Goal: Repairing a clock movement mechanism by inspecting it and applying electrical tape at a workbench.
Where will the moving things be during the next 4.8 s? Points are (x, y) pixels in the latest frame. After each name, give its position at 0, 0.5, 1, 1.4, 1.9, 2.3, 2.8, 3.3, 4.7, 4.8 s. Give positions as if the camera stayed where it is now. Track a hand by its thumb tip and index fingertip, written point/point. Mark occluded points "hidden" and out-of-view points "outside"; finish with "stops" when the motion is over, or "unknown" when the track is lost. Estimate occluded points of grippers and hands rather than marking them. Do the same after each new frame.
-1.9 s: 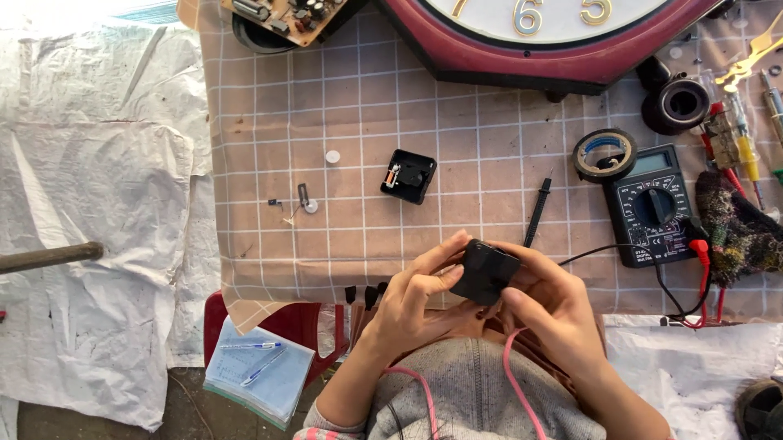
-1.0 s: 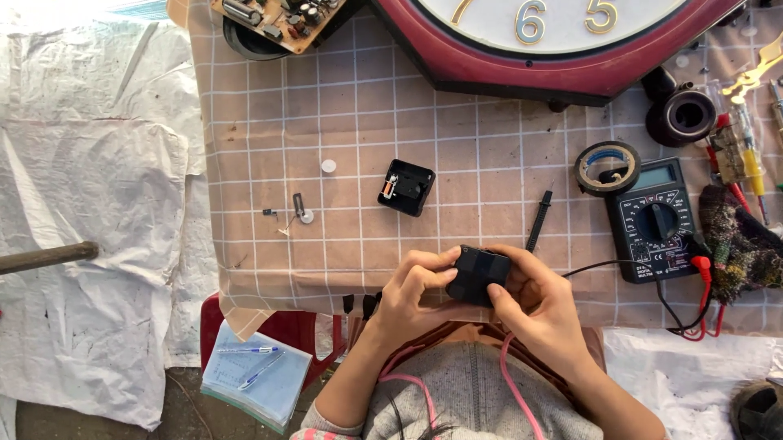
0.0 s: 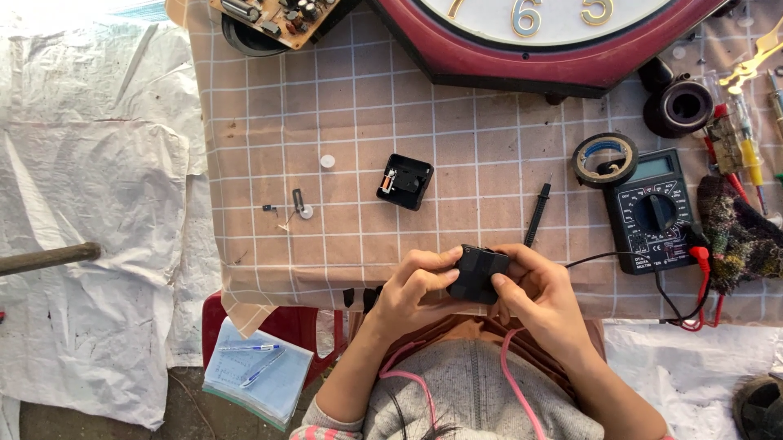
black plastic clock movement cover: (478, 274) (480, 276) (480, 278) (482, 279) (481, 277) (481, 277) (481, 277) (480, 274) (463, 283) (462, 282)
left hand: (480, 290)/(459, 274) (477, 289)/(459, 276) (476, 287)/(461, 277) (475, 289)/(463, 278) (478, 295)/(460, 275) (483, 298)/(461, 275) (483, 301)/(462, 277) (482, 300)/(461, 274) (462, 278)/(477, 247) (463, 278)/(475, 251)
right hand: (498, 277)/(483, 254) (495, 278)/(484, 264) (497, 286)/(483, 270) (495, 286)/(483, 273) (501, 280)/(484, 270) (499, 287)/(481, 265) (499, 289)/(481, 265) (491, 288)/(483, 259) (486, 278)/(468, 278) (486, 280)/(472, 279)

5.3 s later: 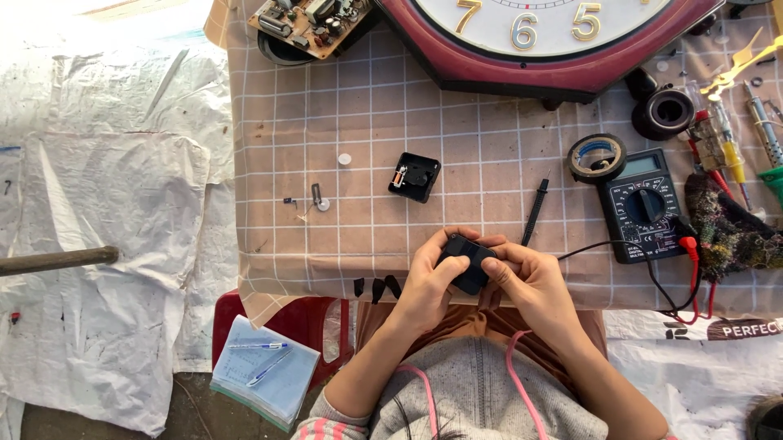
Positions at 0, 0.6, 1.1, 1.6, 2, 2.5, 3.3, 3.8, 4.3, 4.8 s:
black plastic clock movement cover: (466, 263) (467, 262) (467, 262) (465, 262) (465, 262) (464, 262) (466, 261) (466, 262) (465, 263) (486, 278)
left hand: (466, 258)/(477, 235) (463, 254)/(479, 235) (459, 259)/(472, 236) (470, 260)/(477, 235) (463, 261)/(474, 236) (472, 272)/(473, 242) (460, 257)/(472, 236) (460, 256)/(475, 233) (472, 250)/(478, 237) (489, 334)/(489, 244)
right hand: (484, 254)/(470, 255) (482, 257)/(468, 258) (479, 258)/(469, 263) (480, 259)/(470, 264) (479, 259)/(470, 264) (476, 259)/(468, 264) (481, 259)/(473, 266) (480, 259)/(470, 264) (477, 264)/(470, 269) (512, 258)/(494, 263)

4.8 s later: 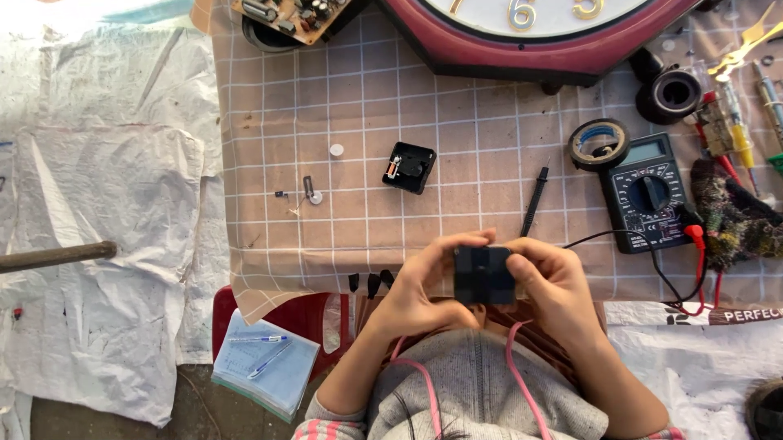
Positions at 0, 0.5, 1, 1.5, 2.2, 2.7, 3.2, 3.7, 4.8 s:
black plastic clock movement cover: (483, 275) (479, 280) (478, 277) (472, 264) (481, 272) (449, 261) (444, 261) (453, 262) (461, 257)
left hand: (486, 334)/(485, 240) (488, 313)/(483, 244) (483, 311)/(474, 244) (478, 278)/(455, 242) (488, 275)/(479, 251) (470, 275)/(433, 252) (463, 271)/(424, 255) (462, 272)/(439, 261) (475, 271)/(452, 255)
right hand: (510, 253)/(491, 258) (506, 290)/(494, 281) (499, 290)/(498, 299) (497, 274)/(499, 263) (498, 275)/(503, 288) (475, 294)/(477, 287) (450, 298)/(458, 289) (456, 290)/(462, 288) (467, 289)/(473, 286)

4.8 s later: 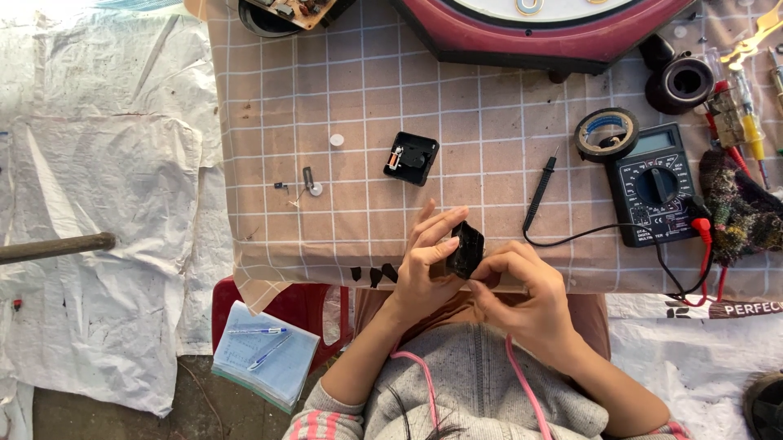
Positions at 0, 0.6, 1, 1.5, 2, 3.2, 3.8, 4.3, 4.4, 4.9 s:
black plastic clock movement cover: (465, 249) (455, 251) (459, 249) (461, 242) (475, 244) (478, 258) (481, 256) (493, 238) (491, 242) (487, 250)
left hand: (479, 263)/(456, 247) (459, 243)/(443, 241) (467, 243)/(451, 241) (488, 257)/(457, 229) (479, 253)/(462, 220) (492, 276)/(477, 236) (490, 267)/(476, 235) (480, 255)/(473, 222) (473, 249)/(469, 231) (465, 252)/(473, 232)
right hand: (471, 281)/(477, 279) (454, 284)/(461, 290) (464, 274)/(469, 276) (472, 266)/(478, 260) (492, 256)/(505, 248) (494, 248)/(508, 250) (486, 252)/(506, 246) (519, 237)/(511, 214) (512, 238)/(501, 219) (507, 238)/(495, 221)

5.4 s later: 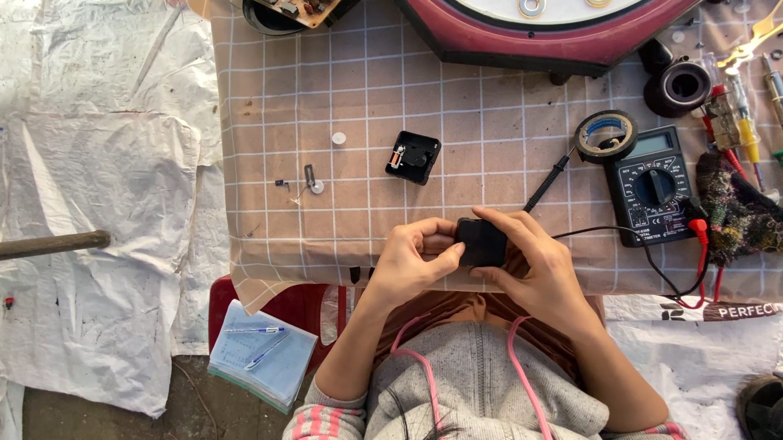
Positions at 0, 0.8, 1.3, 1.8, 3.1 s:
left hand: (462, 249)/(468, 233) (470, 255)/(473, 240) stops

